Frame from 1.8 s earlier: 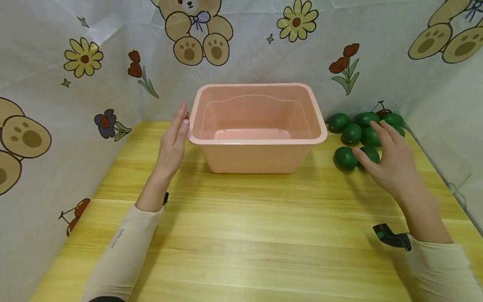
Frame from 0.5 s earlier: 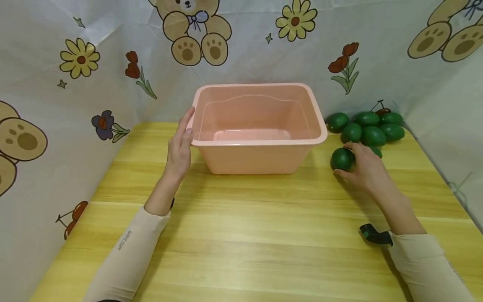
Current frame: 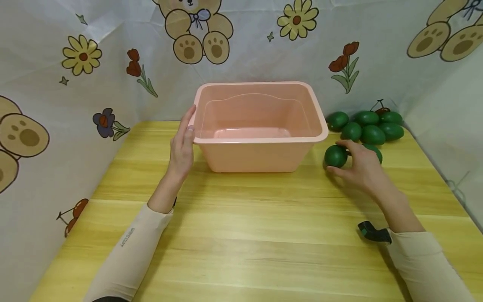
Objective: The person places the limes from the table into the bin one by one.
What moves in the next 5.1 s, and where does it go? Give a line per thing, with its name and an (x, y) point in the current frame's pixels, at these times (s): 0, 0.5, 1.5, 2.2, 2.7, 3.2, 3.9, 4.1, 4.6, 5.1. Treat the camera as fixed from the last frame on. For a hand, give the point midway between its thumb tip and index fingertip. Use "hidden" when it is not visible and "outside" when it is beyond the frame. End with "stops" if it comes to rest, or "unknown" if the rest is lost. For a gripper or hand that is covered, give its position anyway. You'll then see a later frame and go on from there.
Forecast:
green lime: (336, 157) (349, 123) (317, 109) (291, 125) (275, 135) hidden hidden hidden hidden hidden
green lime: (374, 155) (374, 155) (374, 155) (374, 155) (374, 155) (374, 155) (367, 153) (369, 152) (369, 152) (368, 143)
right hand: (339, 156) (351, 121) (319, 109) (308, 122) (342, 114) (361, 137) (371, 153) (375, 153) (375, 152) (374, 143)

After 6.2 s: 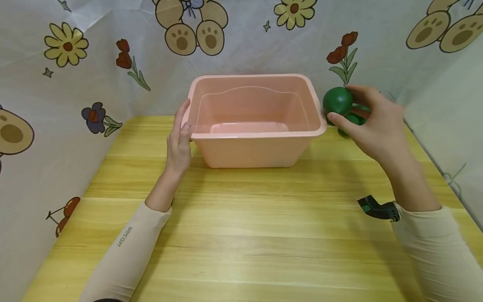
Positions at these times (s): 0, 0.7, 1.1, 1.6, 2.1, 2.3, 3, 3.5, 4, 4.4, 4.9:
green lime: (337, 102) (294, 111) (288, 120) (286, 125) (283, 130) stops
green lime: (371, 127) (371, 127) (371, 127) (371, 127) (371, 127) (371, 127) (371, 127) (371, 128) (369, 128) (377, 119) (377, 108)
right hand: (343, 102) (296, 112) (292, 113) (315, 108) (345, 103) (361, 102) (386, 112) (378, 123) (376, 125) (384, 114) (383, 104)

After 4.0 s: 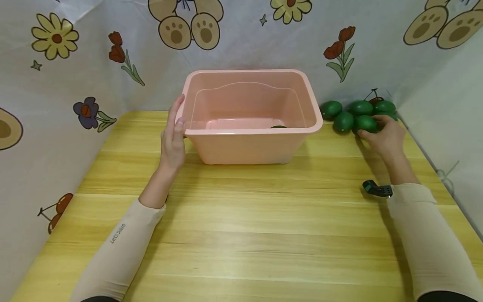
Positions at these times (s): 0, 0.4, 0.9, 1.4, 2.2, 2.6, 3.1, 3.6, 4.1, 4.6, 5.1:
green lime: (365, 125) (374, 116) (376, 104) (355, 92) (313, 98) (305, 110) (224, 127) stops
green lime: (343, 122) (343, 122) (343, 122) (343, 122) (343, 122) (343, 122) (343, 122) (343, 122) (343, 122) (343, 122) (356, 125)
right hand: (372, 122) (381, 111) (379, 100) (360, 89) (319, 95) (309, 106) (314, 108) (339, 101) (358, 101) (368, 108) (362, 117)

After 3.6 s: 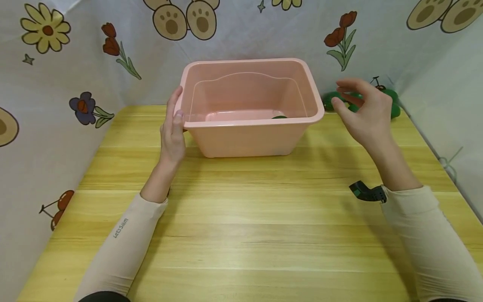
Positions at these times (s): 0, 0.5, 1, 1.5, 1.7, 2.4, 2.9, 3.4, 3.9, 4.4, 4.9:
green lime: (353, 113) (353, 113) (353, 113) (359, 114) (357, 115) (352, 108) (343, 89) (336, 77) (307, 87) (294, 104) (276, 117)
right hand: (341, 90) (360, 91) (370, 97) (364, 106) (364, 108) (359, 103) (351, 85) (345, 74) (314, 86) (298, 101) (320, 90)

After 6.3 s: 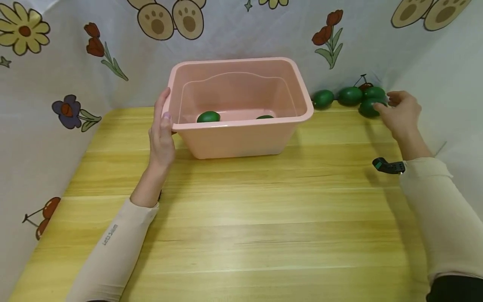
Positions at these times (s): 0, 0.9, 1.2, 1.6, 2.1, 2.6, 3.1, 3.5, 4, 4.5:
green lime: (371, 107) (364, 110) (361, 112) (358, 114) (358, 114) (356, 115) (355, 114) (354, 115) (356, 108) (337, 83)
right hand: (388, 96) (371, 105) (367, 107) (361, 109) (361, 110) (359, 109) (359, 109) (360, 109) (362, 101) (344, 79)

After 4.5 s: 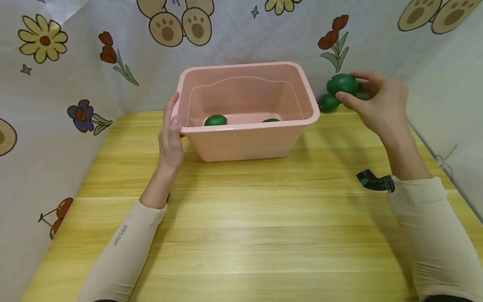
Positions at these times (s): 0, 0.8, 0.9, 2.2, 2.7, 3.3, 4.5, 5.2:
green lime: (343, 86) (296, 92) (293, 97) (268, 119) stops
green lime: (378, 104) (378, 104) (378, 104) (378, 104) (378, 104) (378, 104) (370, 112) (368, 119)
right hand: (350, 82) (301, 91) (297, 95) (346, 93) (367, 96) (386, 95) (375, 107) (369, 114)

